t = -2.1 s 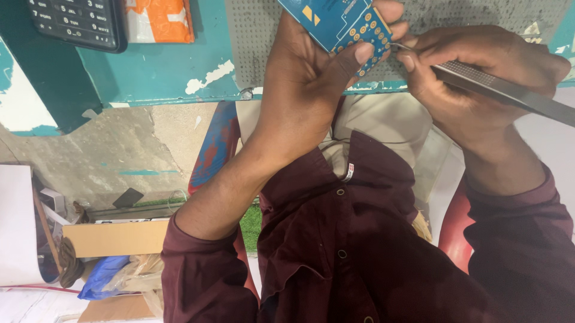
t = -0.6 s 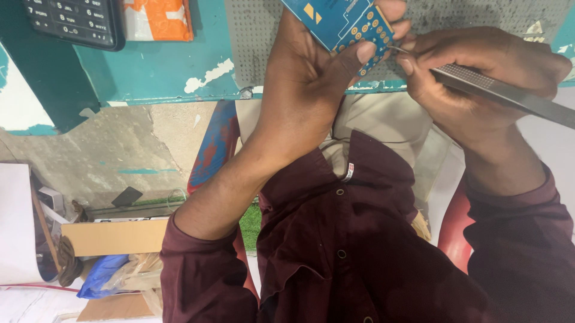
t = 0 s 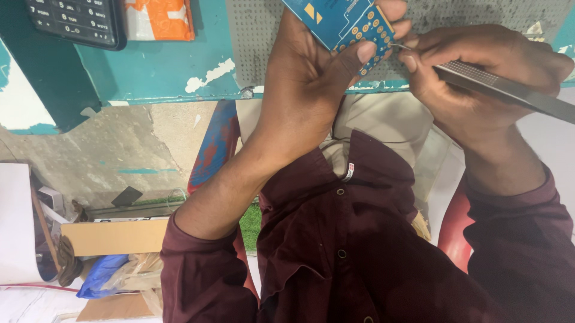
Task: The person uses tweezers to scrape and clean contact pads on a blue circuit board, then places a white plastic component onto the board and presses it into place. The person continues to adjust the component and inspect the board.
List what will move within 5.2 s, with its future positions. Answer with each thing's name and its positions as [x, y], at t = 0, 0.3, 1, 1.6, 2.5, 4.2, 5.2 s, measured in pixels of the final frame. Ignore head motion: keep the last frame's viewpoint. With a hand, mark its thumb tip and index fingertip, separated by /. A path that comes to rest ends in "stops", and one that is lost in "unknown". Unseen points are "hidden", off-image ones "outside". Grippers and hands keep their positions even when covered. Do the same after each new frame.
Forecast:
blue circuit board: [346, 18] [346, 18] [341, 16] [342, 16] [332, 15] [355, 26] [346, 15]
metal tweezers: [494, 85] [495, 85] [495, 88] [495, 86] [516, 35] hidden hidden
left hand: [365, 47]/[353, 1] [365, 47]/outside [366, 44]/[352, 3] [365, 45]/[352, 6] [367, 44]/outside [362, 53]/[380, 8] [359, 39]/outside
right hand: [415, 57]/[430, 54] [416, 58]/[430, 55] [409, 55]/[425, 54] [410, 55]/[427, 57] [456, 23]/outside unknown

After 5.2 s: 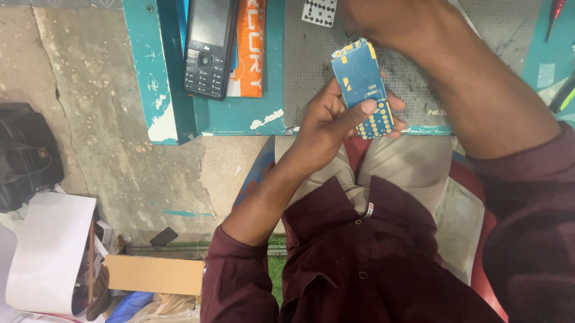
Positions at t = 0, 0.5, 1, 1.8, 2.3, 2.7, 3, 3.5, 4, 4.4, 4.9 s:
blue circuit board: [362, 88] [353, 80] [354, 75] [369, 69] [373, 68] [373, 70] [373, 71] stops
white plastic keypad dome sheet: [320, 11] [364, 34] [401, 52] [394, 101] [395, 95] [398, 98] [397, 99] stops
left hand: [371, 103]/[380, 74] [357, 93]/[362, 64] [357, 101]/[362, 68] [373, 118]/[364, 66] [381, 112]/[365, 66] [381, 111]/[367, 69] [381, 110]/[364, 70] [382, 110]/[364, 73] [381, 111]/[365, 79] [382, 118]/[362, 78] [380, 115]/[360, 76]

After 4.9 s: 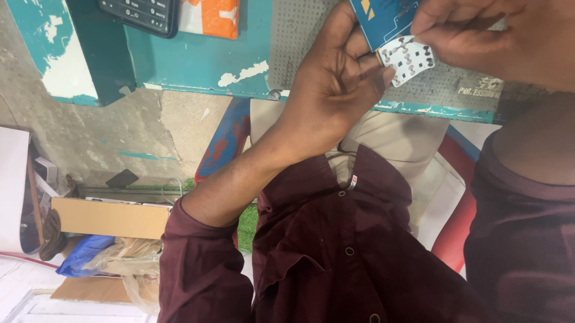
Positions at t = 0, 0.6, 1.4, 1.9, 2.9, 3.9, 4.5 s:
white plastic keypad dome sheet: [407, 60] [406, 60] [402, 57] [402, 55] [405, 58] [402, 47] [401, 50]
left hand: [387, 77]/[375, 20] [387, 74]/[378, 22] [388, 68]/[381, 22] [384, 70]/[381, 10] [388, 69]/[390, 0] [383, 61]/[377, 16] [383, 63]/[375, 15]
right hand: [422, 52]/[421, 33] [422, 50]/[421, 32] [428, 28]/[432, 16] [423, 56]/[447, 32] [406, 30]/[427, 30] [415, 66]/[436, 28] [407, 32]/[418, 27]

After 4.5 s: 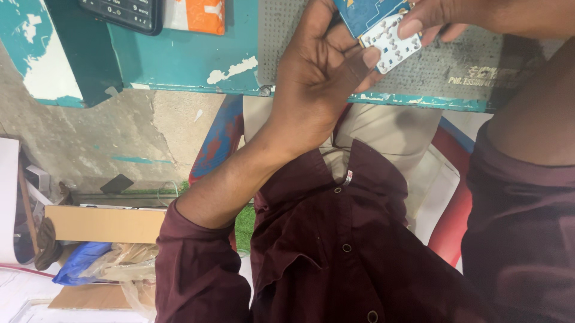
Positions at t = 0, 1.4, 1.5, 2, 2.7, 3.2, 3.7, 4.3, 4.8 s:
blue circuit board: [370, 12] [367, 12] [367, 12] [375, 2] [375, 3] [371, 1] [377, 3] [373, 4] outside
white plastic keypad dome sheet: [391, 43] [385, 37] [384, 37] [390, 43] [388, 33] [385, 30] [386, 30] [382, 28] [378, 16]
left hand: [373, 55]/[363, 8] [377, 70]/outside [376, 67]/outside [380, 69]/outside [378, 62]/outside [378, 51]/outside [378, 52]/outside [375, 52]/outside [370, 36]/outside
right hand: [397, 25]/[408, 19] [406, 38]/[401, 33] [405, 37]/[402, 32] [410, 23]/[415, 20] [409, 2]/[410, 11] [397, 11]/[405, 22] [407, 15]/[427, 26] [391, 28]/[412, 35] [379, 5]/[385, 19]

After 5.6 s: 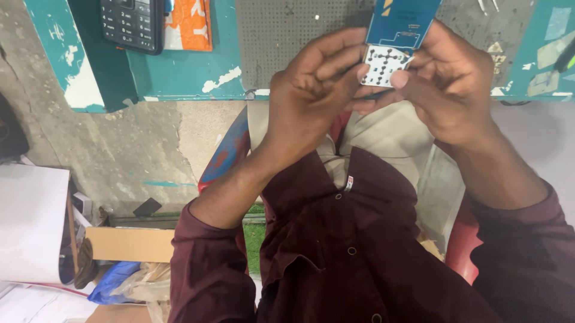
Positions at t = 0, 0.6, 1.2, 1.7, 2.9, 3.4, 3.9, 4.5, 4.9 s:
blue circuit board: [401, 23] [398, 44] [401, 48] [404, 50] [403, 50] [402, 50] [402, 51] [409, 52] [411, 52]
white plastic keypad dome sheet: [385, 67] [388, 78] [390, 81] [394, 81] [396, 79] [395, 79] [396, 80] [404, 75] [406, 73]
left hand: [358, 75]/[360, 33] [363, 92]/[361, 61] [363, 96]/[362, 64] [363, 95]/[362, 61] [362, 96]/[360, 65] [362, 95]/[363, 60] [362, 98]/[362, 62] [368, 97]/[373, 62] [363, 99]/[376, 61]
right hand: [397, 68]/[390, 20] [390, 78]/[390, 43] [390, 80]/[396, 55] [393, 79]/[399, 55] [412, 75]/[394, 59] [411, 76]/[389, 60] [413, 74]/[389, 58] [389, 79]/[398, 52] [389, 78]/[399, 54]

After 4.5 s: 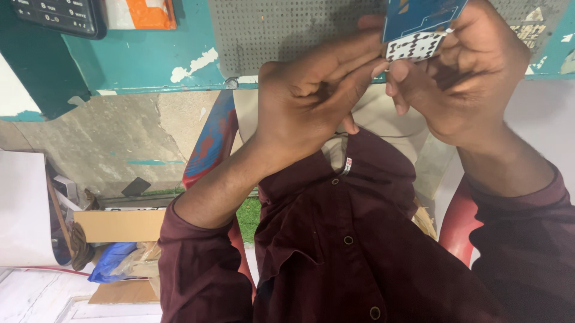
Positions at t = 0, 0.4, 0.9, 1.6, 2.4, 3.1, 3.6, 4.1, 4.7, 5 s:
right hand: [396, 52]/[409, 18] [396, 49]/[410, 20] [400, 55]/[418, 31] [396, 58]/[413, 29] [403, 49]/[403, 35] [429, 47]/[401, 37] [434, 45]/[400, 27] [431, 42]/[398, 25] [392, 58]/[400, 28] [395, 56]/[404, 40]

